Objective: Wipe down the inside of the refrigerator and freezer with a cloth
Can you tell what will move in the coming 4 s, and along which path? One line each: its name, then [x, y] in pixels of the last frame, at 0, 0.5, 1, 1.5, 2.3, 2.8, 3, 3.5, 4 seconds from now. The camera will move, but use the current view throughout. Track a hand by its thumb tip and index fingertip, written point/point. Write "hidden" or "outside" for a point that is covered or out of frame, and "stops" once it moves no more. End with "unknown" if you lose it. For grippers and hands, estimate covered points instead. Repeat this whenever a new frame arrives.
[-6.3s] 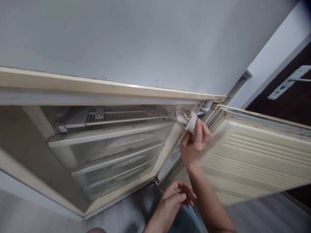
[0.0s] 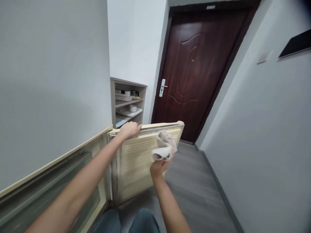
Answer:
white cleaning cloth: hidden [129, 144] [170, 146] [193, 141] [121, 161] [125, 189] [125, 176] [149, 155] [129, 151]
cream ribbed freezer door: [143, 161] [150, 165] [150, 168] [148, 167] [153, 165] stops
left hand: [143, 124]/[138, 130] [144, 129]/[136, 133] [144, 131]/[136, 134] [144, 131]/[137, 134] [144, 131]/[141, 136] stops

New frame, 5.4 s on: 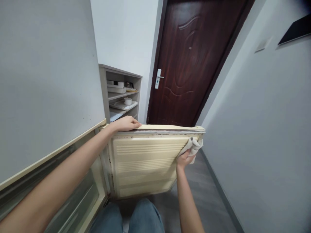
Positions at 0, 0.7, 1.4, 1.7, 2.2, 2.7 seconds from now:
white cleaning cloth: [192, 148] [123, 157] [184, 151] [136, 161] [145, 164] [183, 157]
right hand: [188, 150]/[196, 146] [113, 167]/[118, 152] [179, 152]/[190, 150] [129, 167]/[138, 156] [139, 171]/[141, 161] [179, 159]/[190, 157]

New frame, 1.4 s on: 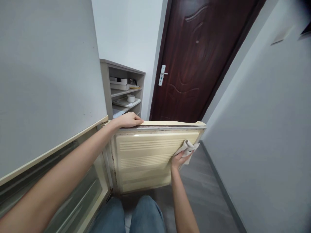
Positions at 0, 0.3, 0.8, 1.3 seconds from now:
white cleaning cloth: [187, 150] [138, 158] [147, 162] [186, 156]
right hand: [183, 151]/[194, 149] [131, 164]/[140, 153] [141, 168]/[143, 158] [182, 157]/[193, 156]

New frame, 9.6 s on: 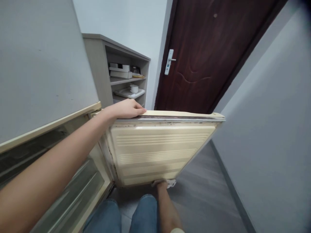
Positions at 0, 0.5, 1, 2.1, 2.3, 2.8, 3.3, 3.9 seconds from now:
white cleaning cloth: hidden hidden [126, 154] [126, 189] [121, 188] [167, 101] [142, 110] [170, 110]
cream ribbed freezer door: [155, 150] [157, 149] [158, 151] [160, 150] [157, 152] [152, 160] stops
left hand: [147, 111]/[143, 117] [145, 110]/[139, 119] [144, 111]/[145, 113] [143, 110]/[146, 109] [142, 106]/[146, 108] [119, 132]/[133, 128] [129, 100]/[139, 93] [136, 104]/[134, 111]

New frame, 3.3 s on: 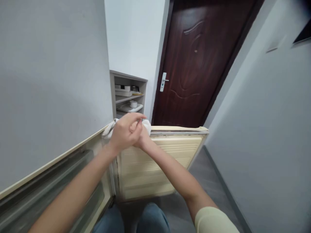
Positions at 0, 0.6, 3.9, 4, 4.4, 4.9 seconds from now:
white cleaning cloth: [145, 126] [165, 126] [169, 194] [166, 195] [154, 196] [127, 199]
cream ribbed freezer door: [155, 165] [154, 163] [159, 149] [158, 149] [155, 149] [154, 150]
left hand: [140, 124]/[146, 119] [141, 122]/[138, 127] [140, 125]/[134, 130] stops
right hand: [127, 131]/[128, 127] [165, 125]/[168, 126] [167, 186]/[161, 185] unknown

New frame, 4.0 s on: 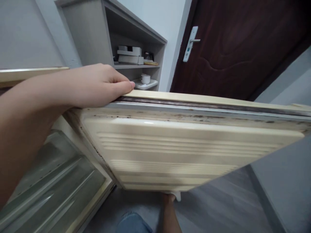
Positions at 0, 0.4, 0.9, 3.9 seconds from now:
white cleaning cloth: [176, 196] [160, 193] [126, 191] hidden
cream ribbed freezer door: [175, 149] [168, 147] [165, 149] hidden

